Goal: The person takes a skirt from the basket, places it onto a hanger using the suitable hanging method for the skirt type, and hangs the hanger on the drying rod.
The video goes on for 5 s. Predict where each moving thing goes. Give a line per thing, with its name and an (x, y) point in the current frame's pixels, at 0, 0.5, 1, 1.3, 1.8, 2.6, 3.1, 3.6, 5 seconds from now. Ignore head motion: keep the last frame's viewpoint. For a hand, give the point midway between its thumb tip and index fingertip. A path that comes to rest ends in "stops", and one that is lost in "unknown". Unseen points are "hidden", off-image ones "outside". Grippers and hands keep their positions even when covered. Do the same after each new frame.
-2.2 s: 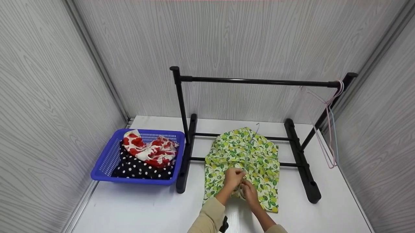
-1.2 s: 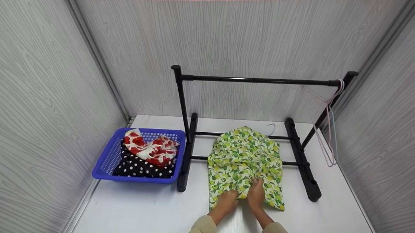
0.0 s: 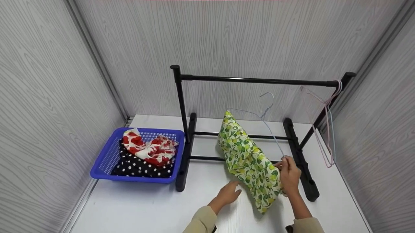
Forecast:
green and yellow lemon-print skirt: (250, 163) (249, 167) (246, 171) (245, 168) (245, 169) (241, 174) (243, 176) (250, 170) (278, 144)
light blue wire hanger: (263, 119) (259, 120) (253, 121) (257, 120) (255, 121) (251, 126) (248, 130) (261, 123) (304, 104)
left hand: (237, 182) (202, 142) (195, 128) (191, 131) (197, 128) (193, 126) (194, 129) (185, 143) (175, 158)
right hand: (278, 156) (289, 153) (288, 153) (292, 153) (291, 154) (288, 160) (287, 162) (296, 162) (316, 149)

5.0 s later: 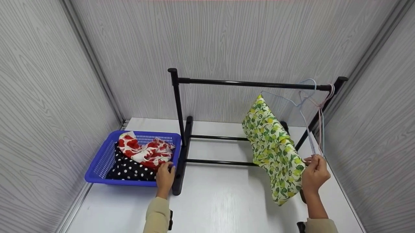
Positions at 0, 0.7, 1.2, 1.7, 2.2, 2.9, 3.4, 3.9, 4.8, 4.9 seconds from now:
green and yellow lemon-print skirt: (274, 147) (286, 143) (287, 147) stops
light blue wire hanger: (299, 107) (309, 104) (313, 110) stops
white skirt with red flowers: (146, 152) (146, 152) (146, 152) (146, 152) (146, 152) (146, 152) (147, 152) (147, 151) (159, 145) (160, 144)
left hand: (171, 162) (171, 162) (171, 162) (171, 162) (161, 160) (143, 159) (145, 159) (144, 160) (158, 142) (160, 140)
right hand: (311, 152) (312, 142) (312, 146) (316, 145) (322, 161) (316, 179) (306, 194) stops

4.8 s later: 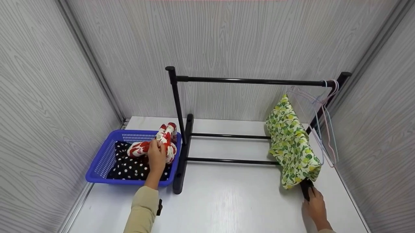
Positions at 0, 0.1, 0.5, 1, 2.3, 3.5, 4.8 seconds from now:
white skirt with red flowers: (159, 144) (160, 144) (168, 144) (237, 157) (225, 172) stops
left hand: (157, 141) (159, 139) (172, 131) (201, 122) (204, 147) (227, 187) (197, 184)
right hand: (305, 191) (305, 191) (305, 191) (306, 189) (284, 195) (232, 170) unknown

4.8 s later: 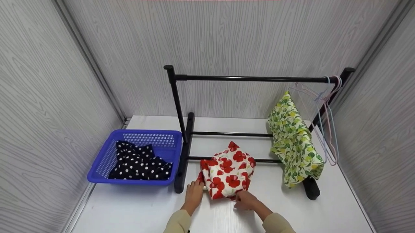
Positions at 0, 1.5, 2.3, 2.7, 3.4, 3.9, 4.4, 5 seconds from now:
white skirt with red flowers: (228, 172) (233, 162) (237, 160) (236, 170) (235, 175) (237, 179) (238, 180) (245, 177)
left hand: (199, 183) (184, 160) (204, 166) (221, 184) (226, 192) (234, 175) (239, 132) (233, 139)

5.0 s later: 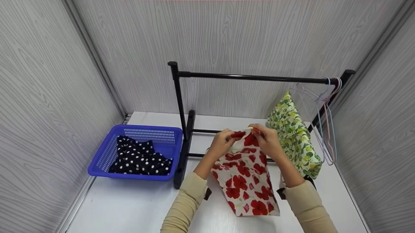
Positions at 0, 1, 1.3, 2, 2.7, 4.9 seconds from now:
white skirt with red flowers: (244, 173) (245, 160) (238, 155) (233, 155) (229, 163) (225, 169)
left hand: (234, 136) (193, 127) (182, 115) (181, 106) (197, 121) (205, 186)
right hand: (248, 126) (281, 119) (286, 121) (289, 121) (272, 135) unknown

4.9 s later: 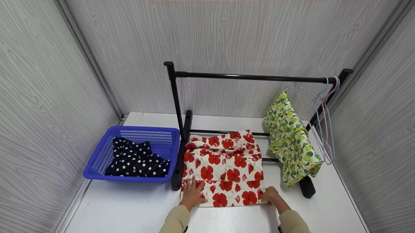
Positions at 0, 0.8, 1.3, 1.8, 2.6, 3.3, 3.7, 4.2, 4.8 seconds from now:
pink wire hanger: (322, 103) (322, 103) (322, 103) (322, 103) (322, 103) (322, 104) (322, 105) (322, 105) (331, 99)
left hand: (203, 187) (245, 183) (240, 180) (239, 178) (238, 179) stops

